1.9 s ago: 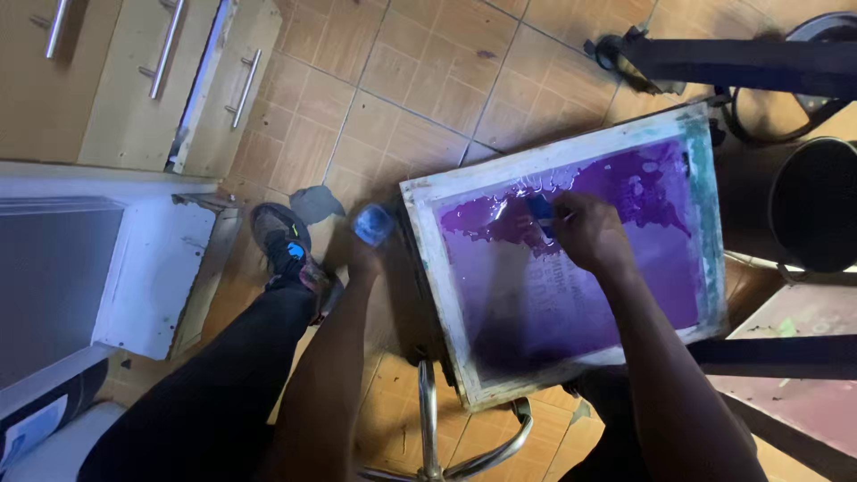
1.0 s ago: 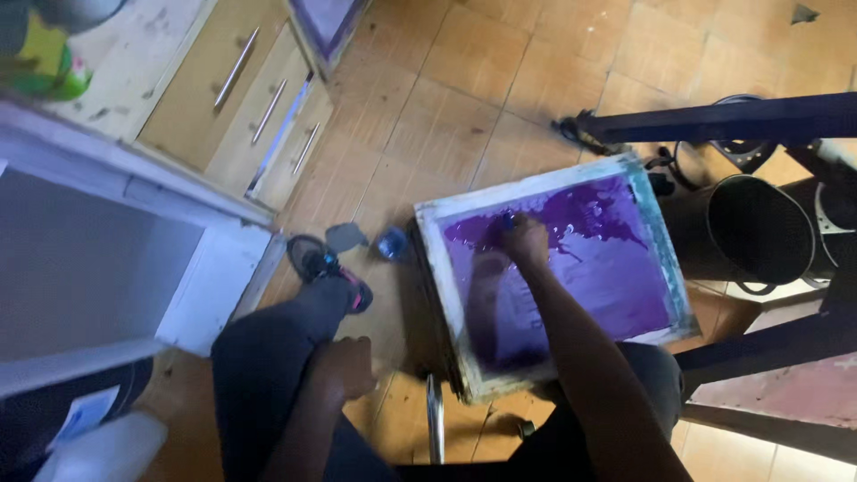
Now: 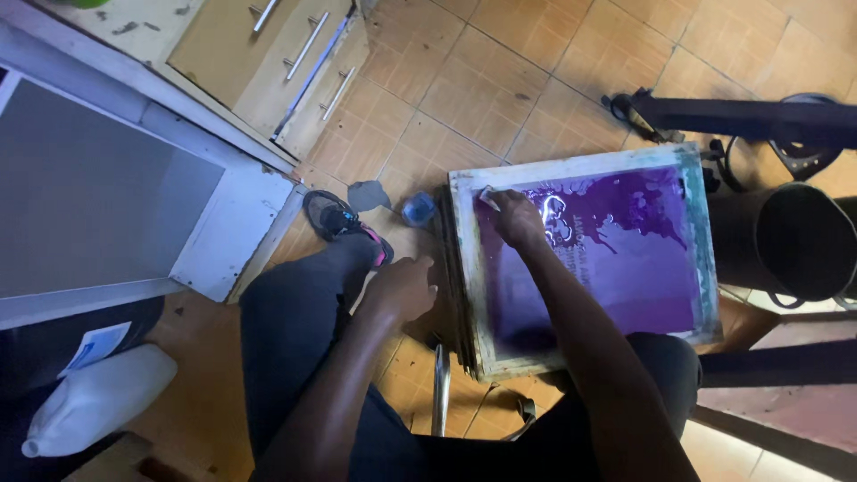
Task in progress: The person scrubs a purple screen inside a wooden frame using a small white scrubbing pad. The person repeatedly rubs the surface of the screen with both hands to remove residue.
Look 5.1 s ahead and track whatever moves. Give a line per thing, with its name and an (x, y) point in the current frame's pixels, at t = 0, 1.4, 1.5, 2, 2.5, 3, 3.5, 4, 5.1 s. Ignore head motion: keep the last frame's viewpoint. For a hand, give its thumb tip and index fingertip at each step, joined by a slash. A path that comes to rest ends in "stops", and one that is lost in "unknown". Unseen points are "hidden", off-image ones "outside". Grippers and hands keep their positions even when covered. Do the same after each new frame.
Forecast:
small white and blue scrubbing pad: (490, 199) (504, 318) (507, 323) (519, 326) (551, 314) (590, 337) (571, 330) (555, 332) (568, 251)
left hand: (434, 284)/(428, 264) (492, 323)/(489, 296) (498, 321)/(494, 294) (515, 339)/(512, 310) (525, 345)/(517, 317) (535, 339)/(528, 314) (535, 343)/(528, 312) (496, 346)/(492, 314) (497, 275)/(484, 250)
right hand: (489, 213)/(489, 197) (510, 325)/(498, 325) (508, 332)/(500, 334) (521, 344)/(517, 345) (545, 331)/(543, 329) (590, 347)/(584, 345) (567, 348)/(570, 342) (551, 324)/(554, 331) (569, 253)/(570, 252)

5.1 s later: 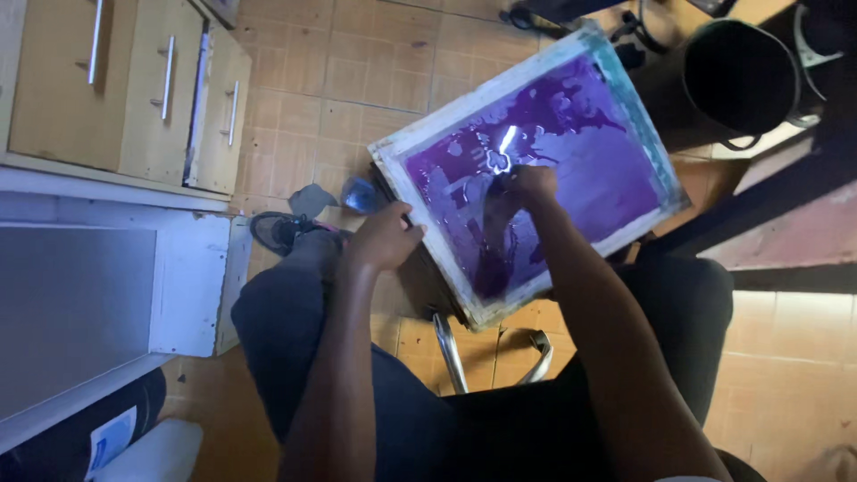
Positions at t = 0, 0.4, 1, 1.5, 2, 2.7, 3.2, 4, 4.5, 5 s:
small white and blue scrubbing pad: (510, 178) (503, 146) (481, 167) (492, 209) (496, 218) (469, 196) (469, 163) (441, 136) (410, 185) (427, 233)
left hand: (424, 229)/(409, 209) (425, 225)/(411, 207) (427, 220)/(413, 204) (427, 223)/(414, 205) (433, 224)/(420, 206) (424, 229)/(413, 213) (400, 239)/(393, 222) (393, 248)/(383, 231) (399, 244)/(392, 225) (421, 249)/(410, 233)
right hand: (511, 179)/(512, 178) (494, 154)/(502, 153) (492, 175)/(479, 169) (496, 220)/(488, 208) (486, 238)/(495, 221) (469, 195)/(470, 196) (483, 159)/(478, 159) (436, 139)/(440, 136) (419, 191)/(406, 179) (447, 243)/(430, 233)

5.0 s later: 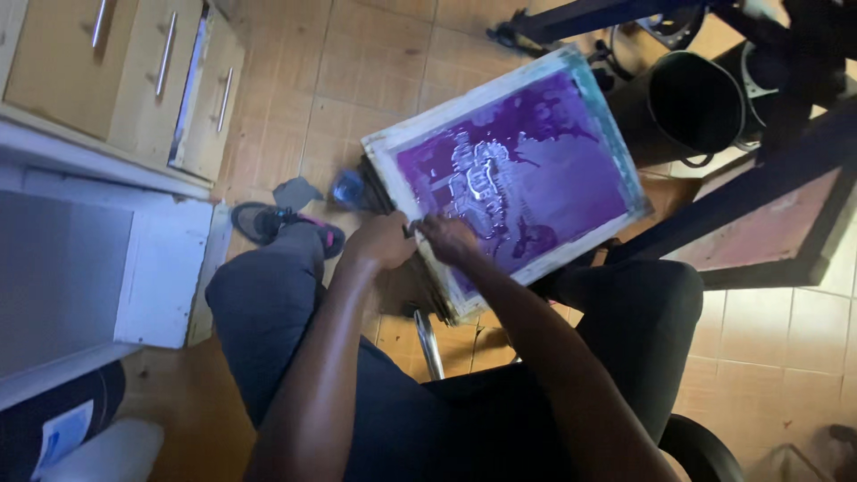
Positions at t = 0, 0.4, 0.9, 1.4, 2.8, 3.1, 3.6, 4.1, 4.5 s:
small white and blue scrubbing pad: (416, 229) (446, 242) (463, 225) (494, 188) (551, 219) (561, 230) (571, 234) (526, 243) (540, 234)
left hand: (417, 236)/(404, 223) (449, 233)/(436, 216) (438, 252)/(420, 233) (475, 211)/(463, 199) (513, 209)/(500, 195) (533, 202)/(521, 187) (529, 190)/(516, 176) (516, 173)/(504, 159) (504, 178)/(495, 165)
right hand: (435, 239)/(419, 229) (439, 261)/(434, 255) (464, 245)/(456, 242) (500, 202)/(500, 203) (562, 223)/(555, 231) (573, 243)/(565, 241) (563, 249)/(565, 238) (520, 255)/(523, 253) (535, 235)/(534, 233)

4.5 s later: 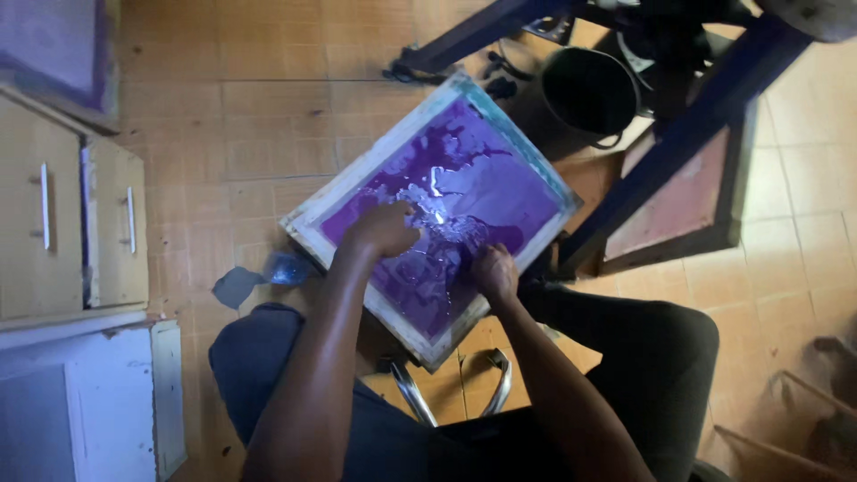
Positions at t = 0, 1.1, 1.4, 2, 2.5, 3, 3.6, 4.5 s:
small white and blue scrubbing pad: (483, 254) (394, 230) (440, 187) (413, 171) (392, 167) (355, 195) (372, 230) (400, 288)
left hand: (421, 227)/(412, 213) (364, 225)/(349, 214) (358, 230)/(347, 214) (358, 228)/(348, 215) (312, 225)/(306, 221) (294, 224)/(293, 213) (317, 228)/(308, 218) (370, 265)/(361, 249)
right hand: (478, 258)/(478, 255) (385, 237)/(390, 234) (426, 193)/(433, 189) (410, 178)/(414, 179) (394, 167)/(400, 166) (359, 200)/(362, 198) (346, 240)/(345, 220) (408, 300)/(398, 298)

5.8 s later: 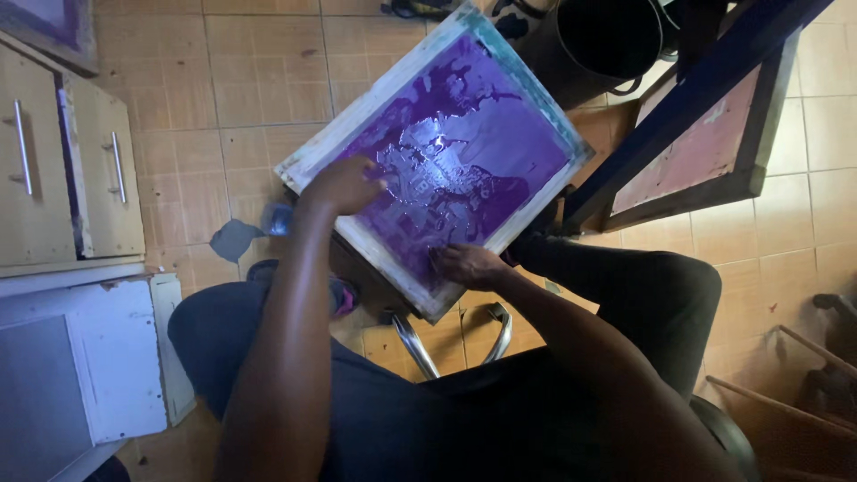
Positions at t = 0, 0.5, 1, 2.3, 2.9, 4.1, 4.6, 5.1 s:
small white and blue scrubbing pad: (439, 257) (467, 231) (485, 214) (487, 219) (467, 203) (425, 132) (398, 100) (367, 150)
left hand: (388, 184)/(373, 170) (384, 178)/(371, 162) (418, 162)/(405, 149) (408, 146)/(397, 133) (370, 146)/(362, 133) (323, 176)/(314, 172) (321, 181)/(312, 177) (342, 186)/(330, 175)
right hand: (445, 278)/(442, 274) (474, 243)/(465, 233) (499, 227)/(481, 195) (482, 227)/(485, 221) (456, 207)/(464, 196) (421, 139)/(427, 132) (393, 101)/(399, 96) (379, 158)/(364, 152)

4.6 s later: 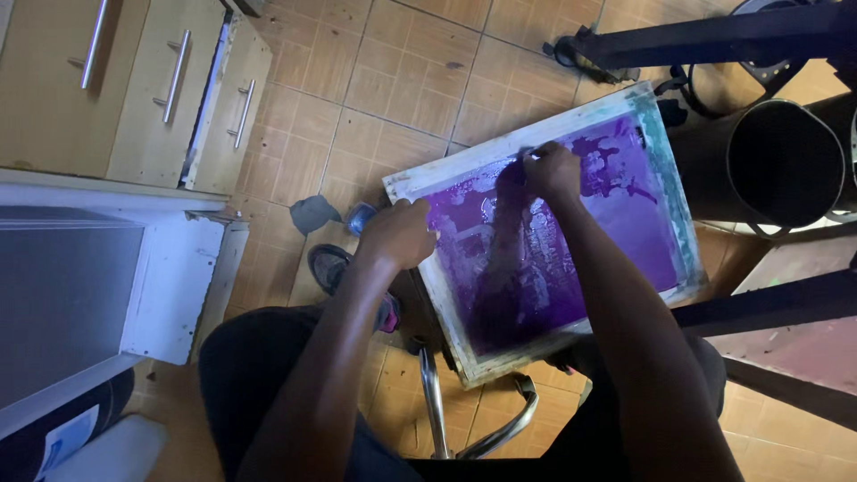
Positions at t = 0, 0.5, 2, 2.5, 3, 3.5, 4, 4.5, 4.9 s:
small white and blue scrubbing pad: (530, 157) (484, 205) (551, 290) (518, 296) (519, 271) (521, 234) (526, 208) (528, 180) (505, 173)
left hand: (433, 229)/(424, 217) (452, 242)/(442, 221) (488, 225)/(475, 207) (485, 229)/(473, 204) (464, 232)/(451, 211) (447, 221)/(436, 205) (452, 230)/(446, 209) (432, 233)/(428, 210) (406, 234)/(401, 215)
right hand: (525, 157)/(533, 153) (494, 218)/(479, 204) (545, 290)/(549, 292) (512, 293)/(518, 297) (530, 263)/(529, 270) (515, 234)/(520, 230) (519, 215)/(519, 202) (516, 190)/(521, 174) (497, 174)/(507, 175)

